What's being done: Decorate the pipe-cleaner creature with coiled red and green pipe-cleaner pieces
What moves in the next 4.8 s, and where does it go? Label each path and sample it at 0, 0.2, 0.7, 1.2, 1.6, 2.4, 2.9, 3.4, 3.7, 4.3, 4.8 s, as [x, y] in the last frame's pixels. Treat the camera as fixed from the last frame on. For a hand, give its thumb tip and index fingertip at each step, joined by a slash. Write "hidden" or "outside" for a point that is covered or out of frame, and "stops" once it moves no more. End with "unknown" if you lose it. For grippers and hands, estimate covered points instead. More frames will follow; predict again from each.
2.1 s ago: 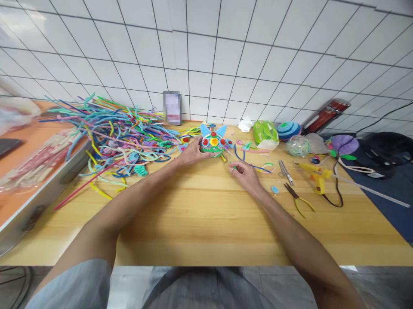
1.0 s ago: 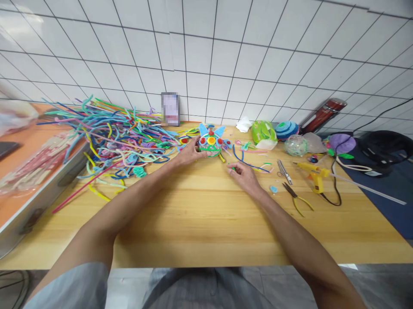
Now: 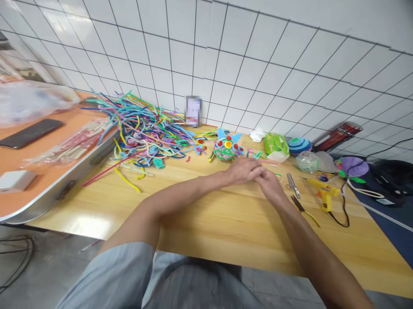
pipe-cleaner creature with blue ears: [226, 147] [226, 147] [224, 155] [228, 152] [228, 149] stops
short green pipe-cleaner piece: [252, 172] [255, 170] [251, 174] hidden hidden hidden [248, 157] [251, 171] [247, 188] [246, 187] [240, 182]
left hand: [265, 170]/[260, 172] [244, 153]/[247, 164] [220, 171]/[218, 153] [226, 162]/[222, 144] [226, 161]/[221, 143] [223, 160]/[220, 142] [222, 159]/[219, 141] [230, 154]/[231, 150] [243, 181]/[238, 187] [237, 182]/[231, 188] [237, 186]/[235, 192]
right hand: [252, 171]/[249, 173] [259, 170]/[254, 166] [248, 178]/[245, 173] [232, 166]/[236, 153] [231, 162]/[235, 150] [231, 162]/[235, 150] [240, 159]/[243, 150] [253, 166]/[250, 162] [246, 181]/[244, 177] [284, 186]/[280, 183] [245, 181]/[244, 185]

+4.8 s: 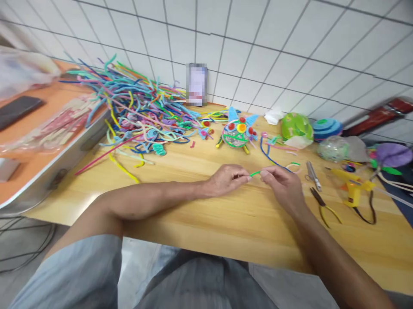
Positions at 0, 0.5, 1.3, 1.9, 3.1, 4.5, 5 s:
short green pipe-cleaner piece: [255, 173] [252, 178] [251, 166] [251, 176] [241, 163] [260, 163] [260, 163]
left hand: [251, 178]/[247, 184] [246, 178]/[240, 183] [244, 168]/[233, 174] [247, 180]/[240, 184] [231, 165]/[227, 171] [234, 169]/[235, 163] [237, 174]/[239, 170]
right hand: [261, 172]/[259, 176] [258, 177]/[256, 180] [293, 163]/[273, 165] [275, 175]/[260, 165] [348, 159]/[354, 158] [283, 171]/[280, 169] [278, 166]/[274, 168]

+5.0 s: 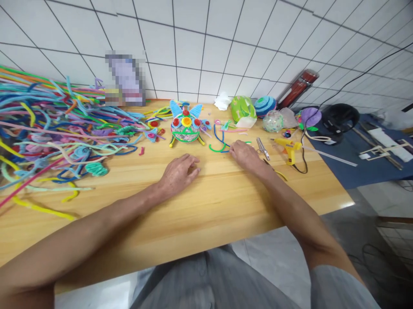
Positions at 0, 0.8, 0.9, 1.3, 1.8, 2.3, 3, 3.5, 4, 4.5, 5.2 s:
short green pipe-cleaner piece: [217, 150] [226, 150] [225, 150] hidden hidden hidden hidden hidden hidden hidden hidden
long dark blue pipe cleaner: [223, 142] [231, 150] [233, 146] [238, 144] [237, 146] [233, 141] [233, 141] [232, 143] [235, 142] [236, 147] [224, 147]
left hand: [197, 169]/[198, 164] [223, 152]/[221, 156] [221, 154]/[218, 157] [235, 156]/[235, 156] [236, 154]/[237, 151] [235, 153]/[234, 147] [235, 154]/[233, 148] [235, 152]/[234, 147] [240, 149]/[242, 146] [241, 143]/[240, 146] [252, 172]/[249, 160]
right hand: [234, 149]/[232, 152] [246, 146]/[242, 146] [255, 140]/[251, 139] [252, 133]/[246, 133] [242, 145]/[241, 147] [301, 115]/[299, 119] [276, 125]/[277, 128] [290, 114]/[294, 122] [330, 100]/[331, 100] unknown

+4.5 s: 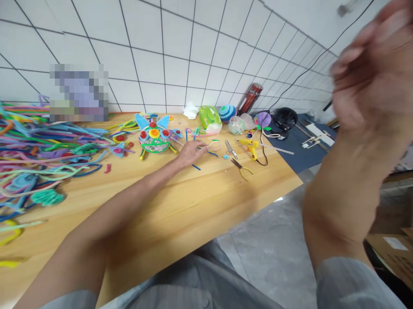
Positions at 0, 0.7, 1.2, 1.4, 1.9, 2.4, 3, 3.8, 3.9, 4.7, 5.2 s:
long dark blue pipe cleaner: [206, 151] [196, 151] stops
left hand: [209, 147]/[210, 149] [215, 171]/[214, 161] [195, 167]/[194, 173] [194, 169]/[190, 173] [193, 171]/[190, 174] [187, 168]/[188, 170] [178, 163]/[190, 163] [191, 172]/[194, 173] [191, 171]/[193, 174] [195, 173]/[185, 179] [192, 170]/[191, 168]

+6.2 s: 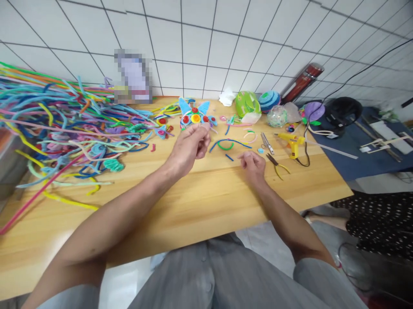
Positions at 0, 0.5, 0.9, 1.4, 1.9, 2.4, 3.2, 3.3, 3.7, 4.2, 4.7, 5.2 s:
left hand: [215, 122]/[206, 138] [233, 162]/[231, 168] [209, 157]/[199, 168] unknown
right hand: [244, 152]/[237, 160] [209, 181]/[207, 180] [224, 152]/[219, 150] [217, 149]/[214, 151] [217, 150]/[211, 150] [217, 168]/[209, 162] [238, 141]/[235, 146] [238, 140]/[235, 142] [230, 150]/[229, 148] [301, 108]/[300, 116] [284, 113]/[284, 119] [278, 122]/[276, 123]

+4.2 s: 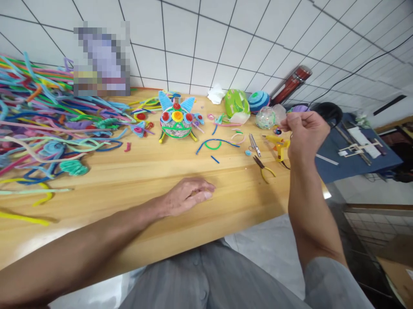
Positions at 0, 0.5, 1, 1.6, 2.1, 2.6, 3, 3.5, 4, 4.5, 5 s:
right hand: [288, 112]/[288, 120] [272, 115]/[272, 121] [266, 124]/[264, 125] [258, 127]/[255, 127] [256, 131]/[253, 132] [257, 130]/[254, 132] [258, 131]/[255, 132] [260, 131]/[257, 131] [258, 132]/[256, 134] [259, 130]/[259, 132] [267, 120]/[267, 120]

